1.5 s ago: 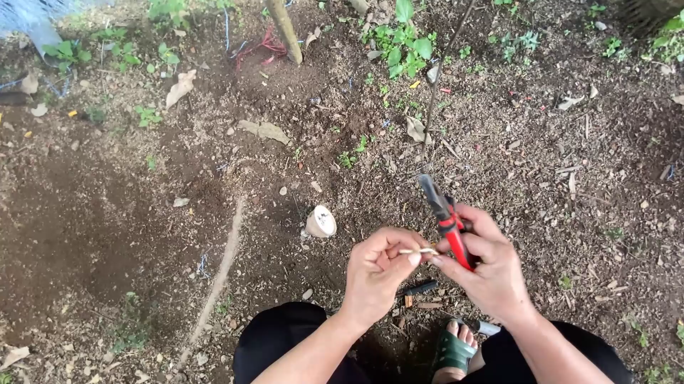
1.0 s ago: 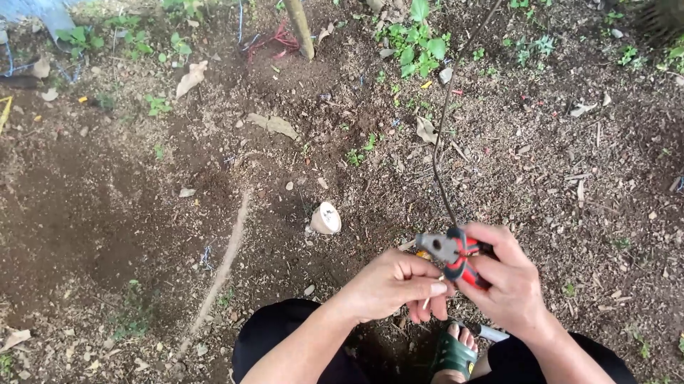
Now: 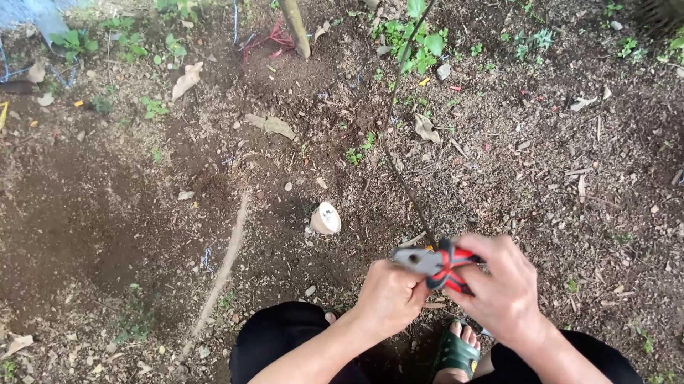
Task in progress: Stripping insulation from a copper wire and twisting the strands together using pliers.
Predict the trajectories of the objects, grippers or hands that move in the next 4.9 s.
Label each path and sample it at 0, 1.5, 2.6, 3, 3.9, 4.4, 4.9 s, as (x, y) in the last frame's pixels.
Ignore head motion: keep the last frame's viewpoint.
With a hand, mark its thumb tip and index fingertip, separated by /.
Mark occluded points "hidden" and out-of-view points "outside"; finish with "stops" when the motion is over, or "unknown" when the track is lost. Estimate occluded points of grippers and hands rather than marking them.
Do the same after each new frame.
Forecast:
red and black pliers: (444, 266) (492, 238) (450, 296) (457, 317) (466, 291) (456, 306) (445, 318)
long dark insulated wire: (404, 187) (415, 179) (390, 212) (403, 227) (435, 209) (416, 236) (407, 209)
left hand: (419, 278)/(424, 298) (430, 261)/(445, 262) (412, 296)/(408, 299) (425, 310)/(430, 306) (424, 282)/(428, 273) (417, 305)/(421, 304) (407, 313)/(413, 309)
right hand: (438, 267)/(461, 268) (478, 273)/(475, 245) (480, 289)/(474, 294) (460, 312)/(473, 312) (466, 318)/(471, 286) (479, 303)/(480, 303) (467, 313)/(475, 316)

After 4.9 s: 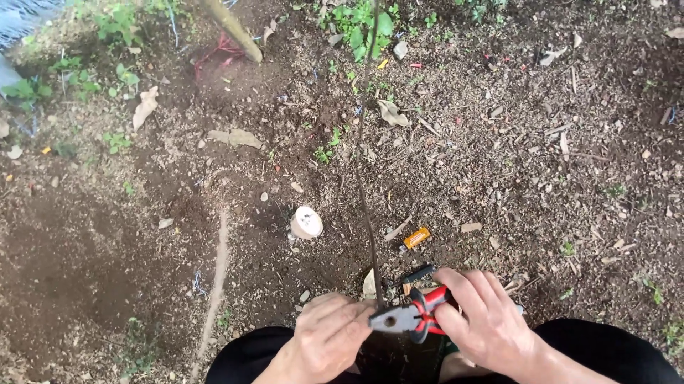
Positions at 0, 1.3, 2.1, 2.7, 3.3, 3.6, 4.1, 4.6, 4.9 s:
red and black pliers: (419, 315) (418, 247) (433, 232) (424, 238) (437, 243) (414, 261) (406, 258) (414, 268) (415, 279)
long dark insulated wire: (364, 208) (377, 165) (369, 171) (363, 167) (395, 169) (380, 174) (358, 162) (373, 159) (373, 160)
left hand: (375, 318)/(377, 314) (386, 286)/(389, 278) (378, 270)/(388, 260) (407, 308)/(404, 308) (365, 266)/(390, 261) (364, 271)/(388, 280) (366, 264)/(386, 272) (386, 295)/(386, 296) (397, 291)/(380, 293)
right hand: (439, 308)/(449, 308) (411, 285)/(413, 287) (433, 273)/(431, 271) (426, 282)/(427, 284) (443, 262)/(445, 244) (438, 279)/(426, 265) (425, 276)/(421, 256) (448, 274)/(439, 255) (448, 279)/(445, 279)

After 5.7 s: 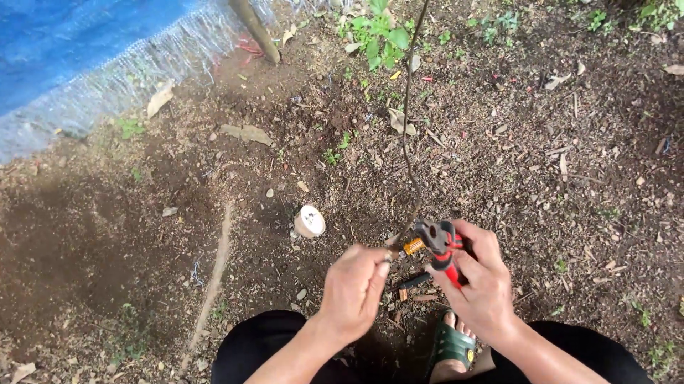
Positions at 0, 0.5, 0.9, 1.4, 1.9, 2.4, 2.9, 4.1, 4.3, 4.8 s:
red and black pliers: (442, 247) (427, 224) (451, 217) (439, 187) (414, 258) (405, 265) (405, 263) (403, 273) (401, 275) (409, 248)
long dark insulated wire: (409, 169) (378, 172) (426, 241) (406, 209) (400, 160) (425, 162) (389, 165) (387, 176) (394, 176) (387, 176)
left hand: (383, 261)/(388, 269) (375, 271)/(393, 274) (373, 271)/(375, 280) (370, 263)/(380, 273) (366, 255)/(380, 257) (364, 266)/(383, 273) (362, 263)/(372, 273) (358, 281)/(371, 295) (357, 281)/(369, 293) (352, 262)/(369, 259)
right hand: (432, 264)/(442, 257) (410, 229)/(423, 229) (432, 243)/(445, 233) (429, 213)/(438, 201) (429, 274)/(424, 258) (425, 265)/(422, 261) (417, 269)/(421, 273) (424, 268)/(422, 273) (424, 265)/(422, 272) (436, 260)/(420, 254)

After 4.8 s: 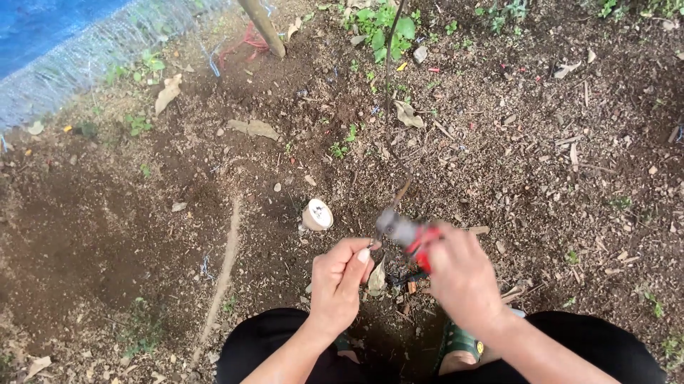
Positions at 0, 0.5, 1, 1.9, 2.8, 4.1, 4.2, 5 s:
red and black pliers: (419, 239) (427, 229) (413, 232) (436, 249) (420, 257) (399, 217) stops
long dark insulated wire: (398, 165) (393, 172) (392, 140) (354, 161) (363, 159) (405, 97) (394, 151) (321, 160)
left hand: (363, 252)/(380, 249) (388, 279)/(399, 281) (403, 254)/(410, 248) (406, 264)/(405, 251) (393, 263)/(391, 255) (390, 250)/(399, 266) (395, 251)/(406, 264) (351, 230)/(359, 224)
right hand: (446, 250)/(430, 244) (417, 240)/(423, 234) (401, 266)/(390, 247) (457, 248)/(451, 248) (439, 253)/(448, 267) (389, 255)/(373, 242) (398, 252)/(386, 245) (424, 249)/(421, 244)

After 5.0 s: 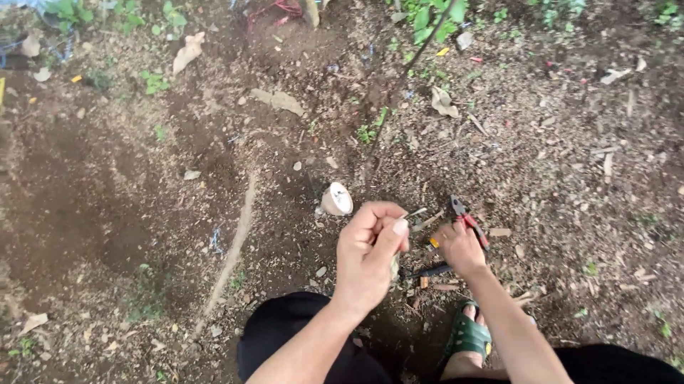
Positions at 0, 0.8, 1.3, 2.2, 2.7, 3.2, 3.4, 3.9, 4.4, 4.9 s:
long dark insulated wire: (378, 144) (443, 117) (380, 117) (388, 129) (435, 107) (388, 128) (396, 132) (413, 133) (405, 133) (408, 134)
orange lighter: (436, 241) (491, 220) (523, 232) (494, 250) (503, 243) (505, 241) (493, 253) (481, 226) (477, 238) (472, 241)
left hand: (403, 223)/(412, 218) (430, 215)/(437, 211) (473, 252)/(470, 252) (447, 243)/(452, 249) (436, 239)/(437, 249) (459, 258)/(453, 264) (470, 262)/(463, 269) (432, 221)/(435, 228) (450, 233)/(449, 239) (454, 236)/(451, 242)
right hand: (441, 245)/(438, 240) (477, 213)/(476, 195) (488, 241)/(483, 234) (457, 246)/(455, 239) (468, 244)/(469, 237) (473, 245)/(463, 239) (479, 232)/(477, 242) (504, 210)/(464, 218) (493, 216)/(470, 233) (485, 227)/(460, 236)

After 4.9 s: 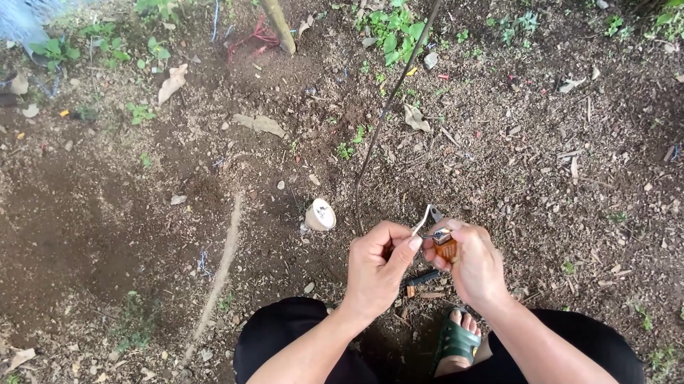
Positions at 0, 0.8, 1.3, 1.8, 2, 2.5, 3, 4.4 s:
long dark insulated wire: (370, 149) (370, 150) (367, 150) (338, 147) (339, 145) (372, 143) (399, 146) (374, 145)
right hand: (452, 231)/(430, 241) (451, 223)/(429, 239) (450, 221)/(423, 240) (447, 222)/(428, 239) (446, 223)/(428, 240) (446, 219)/(427, 230) stops

